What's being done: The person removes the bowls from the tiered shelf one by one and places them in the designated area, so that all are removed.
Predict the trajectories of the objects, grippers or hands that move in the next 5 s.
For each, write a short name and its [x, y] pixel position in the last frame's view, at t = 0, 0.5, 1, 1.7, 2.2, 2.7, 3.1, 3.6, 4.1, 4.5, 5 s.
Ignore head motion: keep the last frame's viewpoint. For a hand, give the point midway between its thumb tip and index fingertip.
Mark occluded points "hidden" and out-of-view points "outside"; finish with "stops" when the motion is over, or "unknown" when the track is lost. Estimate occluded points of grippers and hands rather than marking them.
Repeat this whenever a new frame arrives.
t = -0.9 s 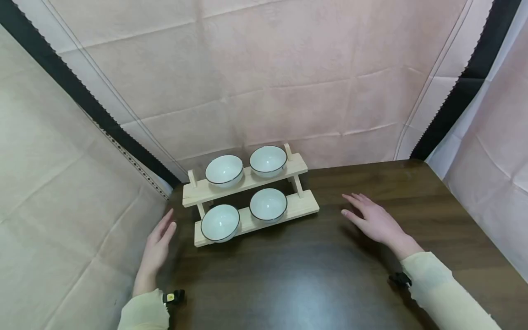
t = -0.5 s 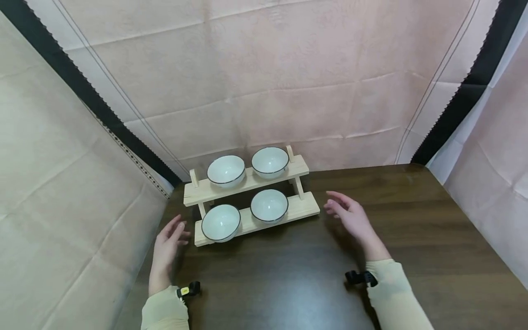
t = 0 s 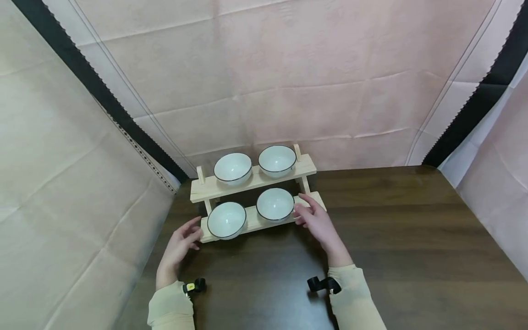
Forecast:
white bowl with dark rim: [275, 205] [275, 205] [275, 205] [276, 205] [277, 205] [286, 201] [303, 199] [334, 196] [346, 194] stops
right hand: [295, 199] [288, 203] [287, 202] [288, 203] [290, 204] [300, 202] [316, 199] [348, 194] [361, 194] [359, 195] [357, 196]

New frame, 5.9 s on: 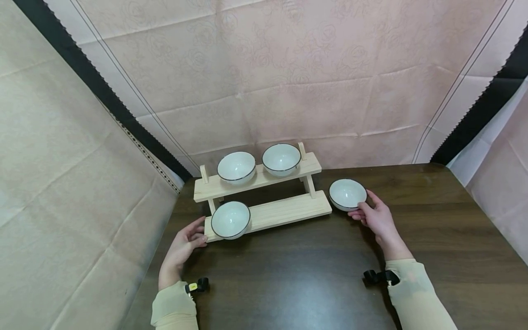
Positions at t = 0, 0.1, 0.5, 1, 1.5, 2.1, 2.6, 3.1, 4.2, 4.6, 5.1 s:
right hand: [362, 195] [362, 195] [362, 196] [361, 196] [361, 195] [359, 196] [359, 195] [358, 195] [373, 190] [365, 186] [337, 193]

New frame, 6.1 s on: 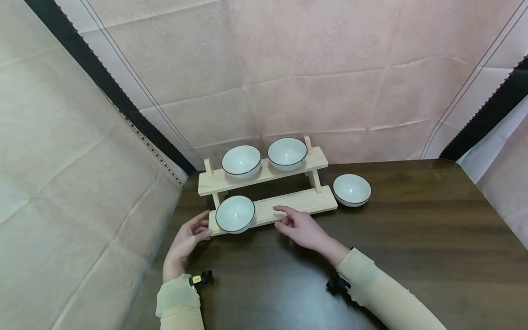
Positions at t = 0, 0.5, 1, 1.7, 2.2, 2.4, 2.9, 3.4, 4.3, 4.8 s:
white bowl with dark rim: [235, 214] [235, 214] [235, 214] [235, 214] [236, 214] [236, 213] [236, 214] [236, 214] [243, 212] [252, 207]
right hand: [272, 216] [248, 211] [245, 208] [246, 208] [246, 210] [246, 210] [247, 210] [249, 211] [255, 211] [266, 207]

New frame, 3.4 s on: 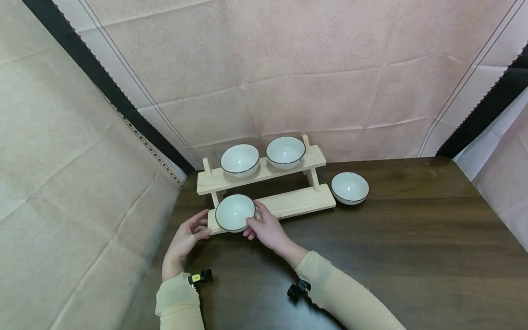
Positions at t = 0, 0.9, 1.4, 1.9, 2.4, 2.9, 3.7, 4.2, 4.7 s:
white bowl with dark rim: [235, 213] [241, 211] [251, 206] [267, 202] [279, 201] [291, 198] [315, 193] [339, 184] [361, 180]
right hand: [248, 210] [254, 209] [265, 205] [279, 203] [292, 201] [305, 198] [329, 193] [353, 185] [375, 181]

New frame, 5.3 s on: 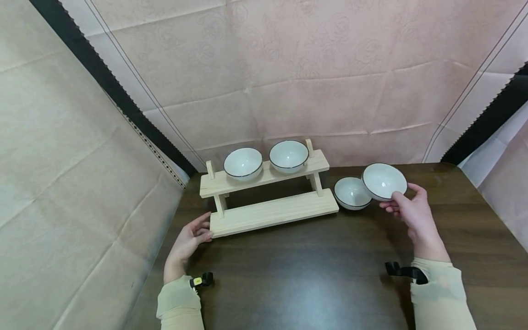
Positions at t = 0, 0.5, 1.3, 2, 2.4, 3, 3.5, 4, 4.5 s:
white bowl with dark rim: [384, 182] [391, 183] [395, 187] [393, 191] stops
right hand: [398, 189] [405, 191] stops

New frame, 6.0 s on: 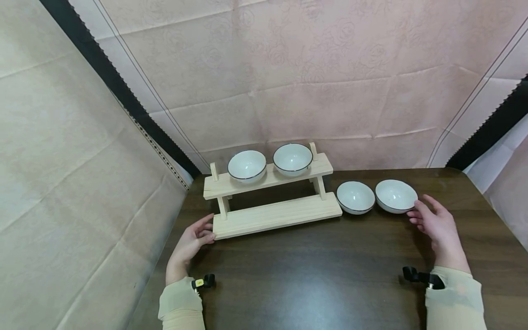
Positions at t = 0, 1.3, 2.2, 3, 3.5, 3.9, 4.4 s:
left hand: [212, 225] [204, 182] stops
right hand: [418, 197] [328, 171] [309, 158] [305, 155] stops

